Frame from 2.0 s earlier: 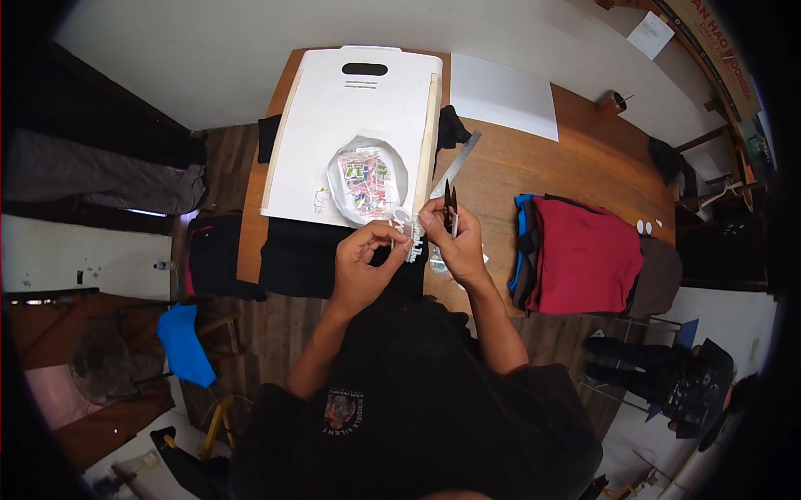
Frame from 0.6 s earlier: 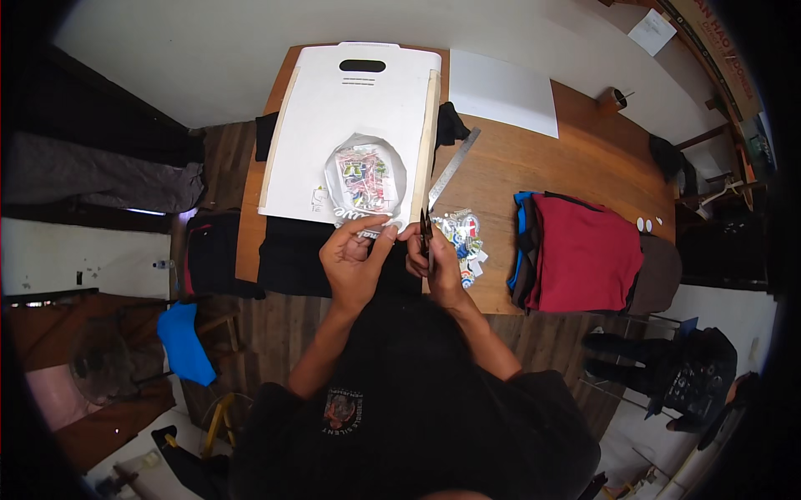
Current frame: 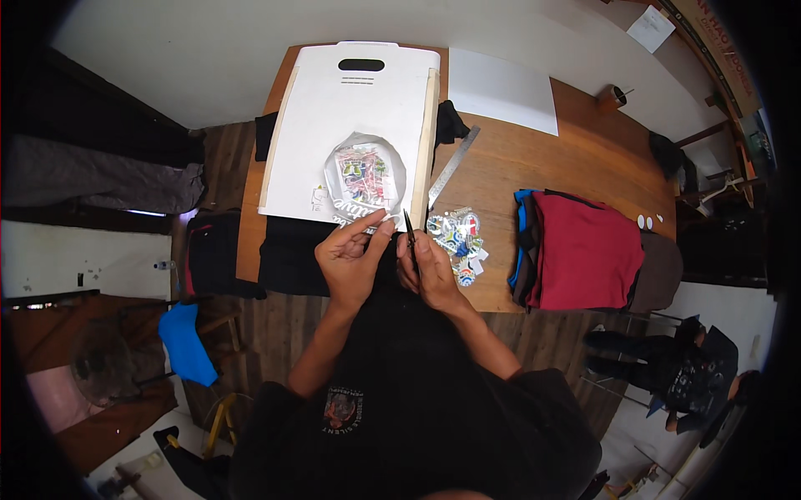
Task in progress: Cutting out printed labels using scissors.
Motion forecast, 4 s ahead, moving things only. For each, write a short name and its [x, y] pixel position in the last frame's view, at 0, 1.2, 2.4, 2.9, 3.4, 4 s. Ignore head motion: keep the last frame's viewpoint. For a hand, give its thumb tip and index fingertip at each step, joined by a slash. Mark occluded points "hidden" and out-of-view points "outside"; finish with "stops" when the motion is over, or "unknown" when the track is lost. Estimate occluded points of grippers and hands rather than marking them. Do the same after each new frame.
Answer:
clear label with white lettering: [367, 222] [363, 221] [382, 232] stops

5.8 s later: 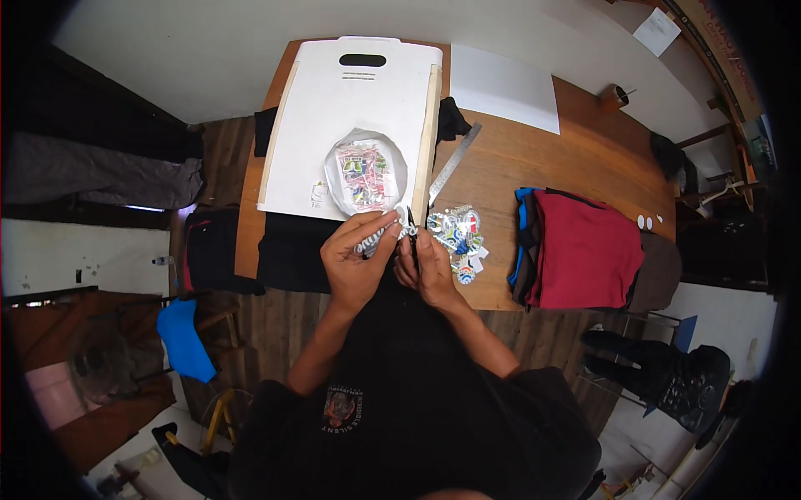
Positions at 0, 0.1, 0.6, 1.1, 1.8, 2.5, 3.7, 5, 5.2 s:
small black scissors: [412, 237] [413, 237] [413, 237] [413, 237] [414, 237] [440, 206] [415, 244] stops
clear label with white lettering: [383, 232] [383, 232] [383, 233] [381, 233] [382, 233] [383, 232] [372, 195] hidden hidden
left hand: [390, 224]/[387, 207] [390, 224]/[387, 207] [389, 225]/[387, 209] [388, 224]/[386, 207] [387, 223]/[388, 207] [397, 229]/[380, 201] [379, 223]/[374, 195] unknown
right hand: [420, 231]/[403, 252] [421, 231]/[403, 251] [420, 230]/[402, 252] [419, 230]/[400, 251] [421, 231]/[402, 252] [408, 215]/[411, 214] [427, 247]/[402, 256] stops

